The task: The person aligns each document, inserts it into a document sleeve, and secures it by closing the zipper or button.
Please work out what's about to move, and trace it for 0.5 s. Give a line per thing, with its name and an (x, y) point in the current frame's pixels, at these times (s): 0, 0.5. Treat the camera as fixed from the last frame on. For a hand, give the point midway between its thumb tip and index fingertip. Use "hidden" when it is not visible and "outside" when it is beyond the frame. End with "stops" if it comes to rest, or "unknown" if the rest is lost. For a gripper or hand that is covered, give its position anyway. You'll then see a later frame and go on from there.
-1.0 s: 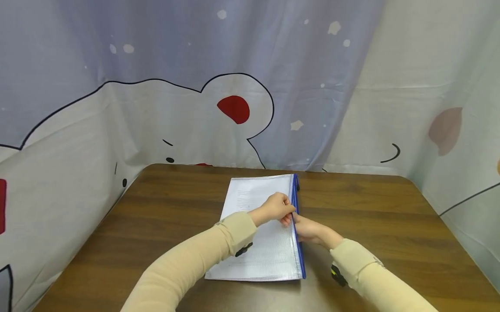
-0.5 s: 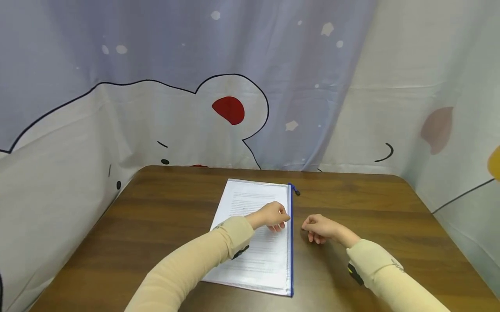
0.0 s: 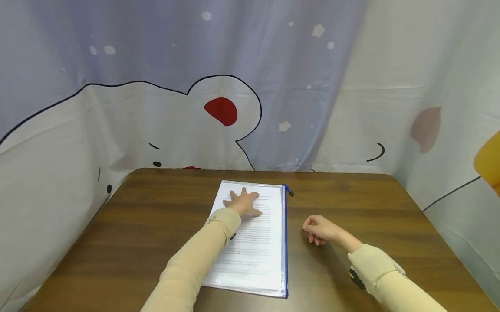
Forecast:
clear document sleeve with blue zipper and papers: (249, 235) (245, 254)
left hand: (257, 202) (250, 210)

